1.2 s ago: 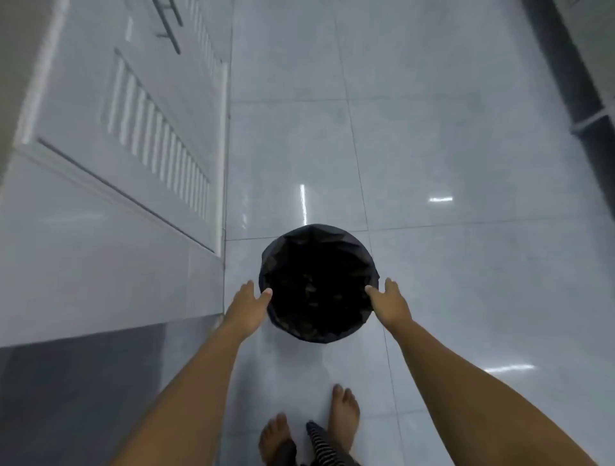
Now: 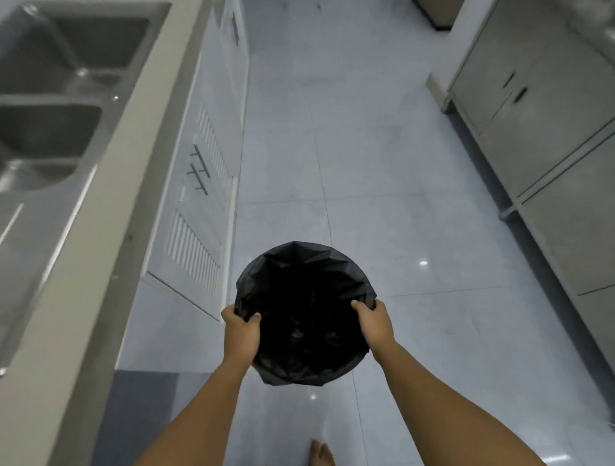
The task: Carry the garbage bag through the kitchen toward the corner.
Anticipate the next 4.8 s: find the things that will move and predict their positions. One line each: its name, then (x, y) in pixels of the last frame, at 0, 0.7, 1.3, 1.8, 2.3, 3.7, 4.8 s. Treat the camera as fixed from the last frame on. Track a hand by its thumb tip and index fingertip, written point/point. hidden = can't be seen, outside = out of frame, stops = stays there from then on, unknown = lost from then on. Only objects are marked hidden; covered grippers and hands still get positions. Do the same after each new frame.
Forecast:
round bin lined with a black garbage bag: (305, 313) (313, 200) (306, 99) (311, 32) outside outside outside
left hand: (258, 315)/(243, 307) (265, 191)/(252, 191) (266, 84)/(262, 87) (279, 19)/(278, 25) outside outside outside
right hand: (355, 301)/(361, 299) (363, 181)/(367, 189) (345, 77)/(350, 90) (343, 12)/(348, 28) outside outside outside

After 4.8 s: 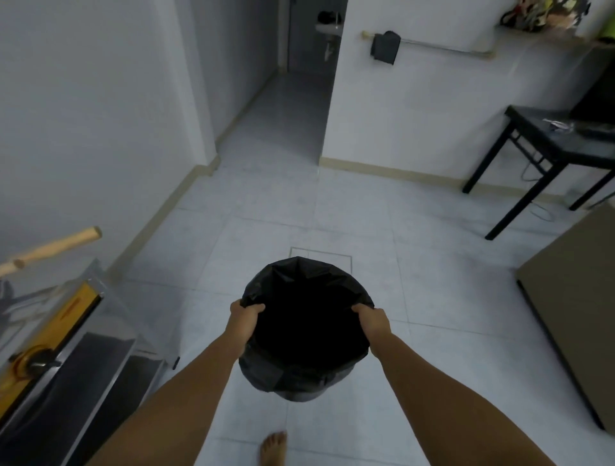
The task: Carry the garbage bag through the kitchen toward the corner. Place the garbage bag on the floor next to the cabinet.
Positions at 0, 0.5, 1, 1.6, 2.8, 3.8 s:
round bin lined with a black garbage bag: (306, 327) (287, 245) (251, 205) (182, 211) (179, 287) (166, 283)
left hand: (265, 306)/(257, 302) (252, 234)/(244, 240) (220, 206)/(211, 216) (161, 223)/(150, 237) (174, 303)/(161, 316) (165, 297)/(150, 314)
right hand: (353, 308)/(363, 312) (318, 220)/(327, 228) (271, 179)/(280, 184) (192, 181)/(198, 186) (185, 265)/(185, 265) (181, 268)/(183, 256)

